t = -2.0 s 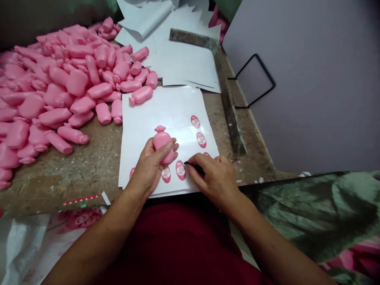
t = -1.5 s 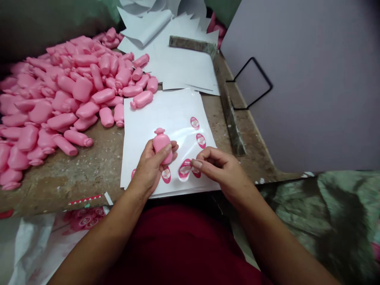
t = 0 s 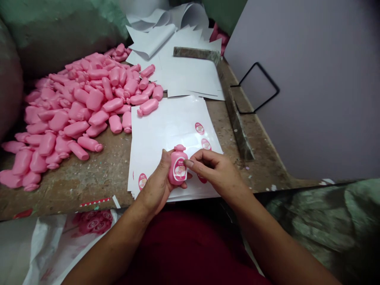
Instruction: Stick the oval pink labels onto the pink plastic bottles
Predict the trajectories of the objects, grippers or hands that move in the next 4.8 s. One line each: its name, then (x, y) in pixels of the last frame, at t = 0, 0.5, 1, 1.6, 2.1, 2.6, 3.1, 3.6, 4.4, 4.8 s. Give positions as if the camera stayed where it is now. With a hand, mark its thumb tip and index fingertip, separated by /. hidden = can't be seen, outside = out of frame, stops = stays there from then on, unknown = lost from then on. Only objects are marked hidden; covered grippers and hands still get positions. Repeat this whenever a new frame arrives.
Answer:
pink plastic bottle: (178, 166) (178, 166) (177, 166) (164, 173) hidden hidden hidden hidden hidden hidden
pink plastic bottle: (78, 150) (78, 150) (78, 150) (78, 150) (78, 150) (73, 160) (152, 156) (156, 154) (152, 154) (167, 171)
oval pink label: (180, 169) (179, 169) (180, 169) (164, 175) hidden hidden hidden hidden hidden hidden
black pen-like tool: (204, 162) (203, 163) (202, 163) (198, 164) (191, 161) (192, 171) (187, 173) (186, 173) (197, 170) (195, 168)
left hand: (167, 146)/(185, 151) (168, 148)/(184, 151) (185, 161)/(182, 152) (175, 186)/(173, 162) (59, 176)/(67, 161) (80, 157)/(76, 159) (158, 150)/(154, 143) (163, 147)/(156, 143) (157, 147)/(154, 145) (155, 148)/(174, 154)
right hand: (184, 162)/(192, 170) (183, 161)/(192, 170) (184, 160)/(191, 168) (187, 165)/(192, 168) (186, 165)/(189, 166) (186, 171)/(182, 170) (181, 172)/(181, 172) (180, 171)/(180, 173) (178, 171)/(190, 176) (176, 169)/(181, 174)

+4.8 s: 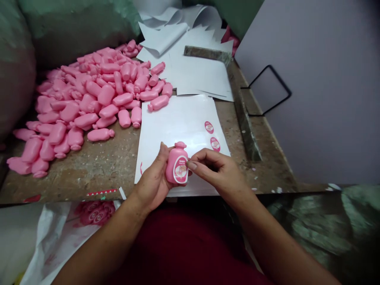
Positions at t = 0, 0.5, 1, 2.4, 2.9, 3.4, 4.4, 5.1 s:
pink plastic bottle: (100, 135) (100, 135) (100, 135) (100, 135) (100, 135) (101, 132) (158, 143) (159, 143)
black pen-like tool: (206, 163) (204, 163) (205, 164) hidden hidden hidden (185, 165) (183, 164)
left hand: (168, 141)/(184, 149) (162, 141)/(186, 149) (174, 147)/(185, 150) (40, 183)/(39, 172) (85, 134)/(86, 130) (113, 138)/(107, 132) (165, 138)/(162, 136) (166, 138)/(163, 136)

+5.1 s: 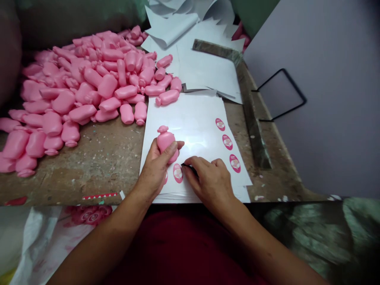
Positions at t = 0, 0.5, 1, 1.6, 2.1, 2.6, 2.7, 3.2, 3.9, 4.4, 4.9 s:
pink plastic bottle: (167, 145) (164, 145) (166, 144) (193, 166) (192, 166) (191, 166) (193, 167) (102, 216) hidden hidden hidden
pink plastic bottle: (71, 133) (71, 133) (71, 133) (71, 133) (71, 133) (71, 133) (71, 133) (71, 133) (68, 134) (84, 126) (91, 126)
oval pink label: (178, 173) (178, 173) (193, 171) (199, 174) (196, 171) (194, 171) (196, 171) hidden hidden hidden hidden
black pen-like tool: (191, 168) (192, 169) (215, 161) (225, 164) (221, 163) (222, 160) (216, 161) (226, 168) (188, 179) (192, 175) (192, 176)
left hand: (177, 141)/(172, 137) (172, 140)/(169, 137) (175, 142)/(172, 138) (182, 141)/(199, 150) (186, 144)/(197, 149) (203, 162)/(197, 156) (210, 174)/(200, 159) (124, 219)/(131, 189) (78, 133)/(76, 130) (89, 143)/(99, 135) (95, 133)/(96, 123)
right hand: (186, 164)/(186, 166) (186, 166)/(187, 168) (196, 161)/(205, 168) (199, 163)/(207, 170) (198, 161)/(204, 168) (204, 156)/(207, 161) (199, 159)/(203, 154) (204, 162)/(208, 157) (179, 178)/(177, 175) (184, 173)/(181, 174) (187, 173)/(181, 172)

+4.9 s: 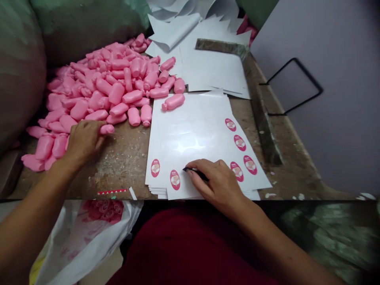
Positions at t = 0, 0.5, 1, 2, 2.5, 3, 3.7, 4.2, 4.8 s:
pink plastic bottle: (103, 130) (173, 148) (174, 146) (174, 145) (192, 156) (197, 160) (196, 161) (201, 170) hidden
oval pink label: (175, 180) (175, 180) (175, 180) (184, 172) (214, 163) (214, 164) (214, 165) (220, 177) hidden
black pen-like tool: (197, 173) (198, 169) (196, 169) (196, 170) (223, 158) (221, 158) (220, 159) (221, 156) (208, 163)
left hand: (107, 136)/(107, 127) (179, 142)/(178, 140) (178, 141)/(177, 139) (176, 139)/(177, 137) (185, 134)/(197, 141) (188, 138)/(200, 145) (207, 157)/(201, 149) (216, 189)/(208, 157) (56, 170)/(56, 163)
right hand: (192, 170)/(186, 169) (194, 167)/(191, 168) (193, 166)/(191, 169) (184, 167)/(194, 172) (202, 156)/(205, 163) (202, 156)/(207, 164) (201, 156)/(205, 166) (202, 155)/(210, 150) unknown

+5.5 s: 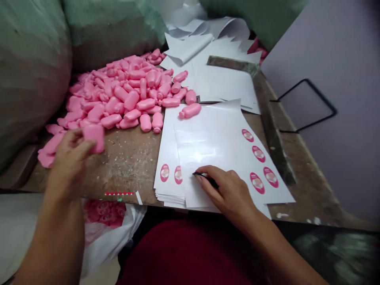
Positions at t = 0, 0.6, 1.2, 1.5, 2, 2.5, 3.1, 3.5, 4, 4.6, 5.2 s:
pink plastic bottle: (93, 138) (175, 138) (175, 139) (176, 139) (176, 139) (175, 139) (176, 139) (174, 139) (174, 138) (173, 144) (196, 176)
oval pink label: (164, 173) (164, 173) (164, 173) (164, 173) (164, 173) (164, 173) (164, 173) (165, 174) (164, 172) (201, 170) (212, 186)
black pen-like tool: (207, 179) (180, 169) (179, 167) (178, 167) (179, 167) (180, 167) (181, 167) (174, 174) (189, 167) (222, 163) (234, 176)
white label backing sheet: (218, 152) (215, 152) (213, 156) (212, 157) (212, 157) (212, 157) (212, 157) (209, 161) (214, 164) (222, 164) (222, 164)
left hand: (100, 142)/(96, 134) (179, 139)/(178, 133) (178, 139)/(177, 133) (179, 138)/(178, 132) (178, 139)/(177, 134) (178, 138)/(177, 133) (178, 138)/(176, 134) (178, 138)/(176, 133) (181, 139)/(176, 134) (188, 147)/(180, 138) (193, 157)/(203, 158)
right hand: (200, 176)/(195, 175) (176, 166)/(176, 167) (174, 166)/(174, 167) (175, 165)/(176, 169) (176, 164)/(175, 167) (175, 165)/(175, 167) (175, 166)/(173, 167) (167, 175)/(165, 172) (176, 168)/(177, 166) (201, 166)/(205, 168) (215, 176)/(216, 161)

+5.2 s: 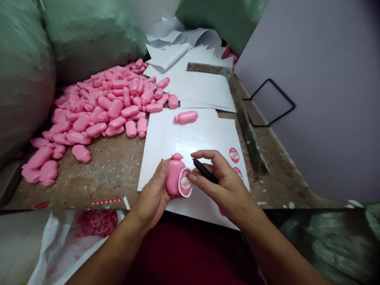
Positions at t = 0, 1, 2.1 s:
black pen-like tool: (205, 171) (197, 170) (204, 165)
left hand: (167, 157)/(181, 158) (168, 161)/(182, 160) (190, 187)/(184, 163)
right hand: (188, 173)/(191, 159) (183, 172)/(186, 158) (185, 166)/(193, 168)

